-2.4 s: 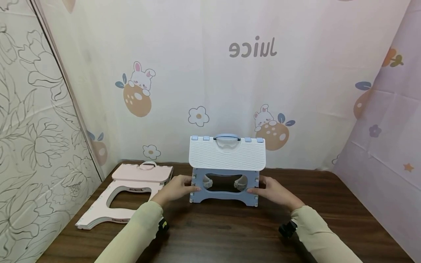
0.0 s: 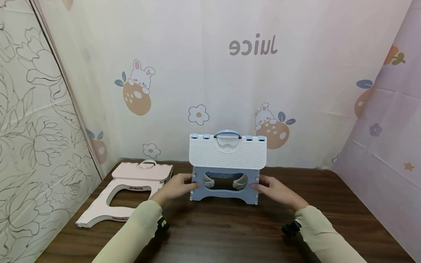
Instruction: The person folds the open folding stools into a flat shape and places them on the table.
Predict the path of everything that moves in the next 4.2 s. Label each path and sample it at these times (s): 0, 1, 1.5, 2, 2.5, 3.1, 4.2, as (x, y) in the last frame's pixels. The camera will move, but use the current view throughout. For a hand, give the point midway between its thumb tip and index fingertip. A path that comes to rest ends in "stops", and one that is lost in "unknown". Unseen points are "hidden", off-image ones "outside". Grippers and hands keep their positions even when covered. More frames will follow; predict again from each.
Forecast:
left hand: (206, 182) (200, 168) (200, 164) (201, 163) (202, 163) (202, 165) (201, 167)
right hand: (258, 181) (264, 172) (263, 168) stops

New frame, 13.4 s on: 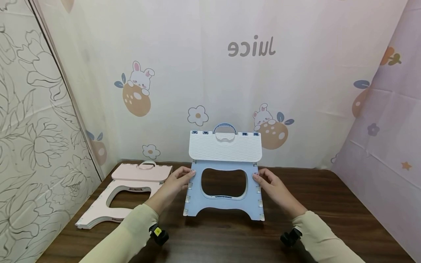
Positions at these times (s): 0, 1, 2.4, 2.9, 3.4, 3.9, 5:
blue and white folding stool: (224, 169) (224, 175) (225, 181) (226, 184) (228, 186) (231, 186) (252, 187)
left hand: (201, 173) (201, 177) (202, 181) (203, 186) (204, 191) (206, 192) (228, 191)
right hand: (261, 178) (261, 181) (262, 187) (262, 191) (264, 194) (267, 194) (289, 196)

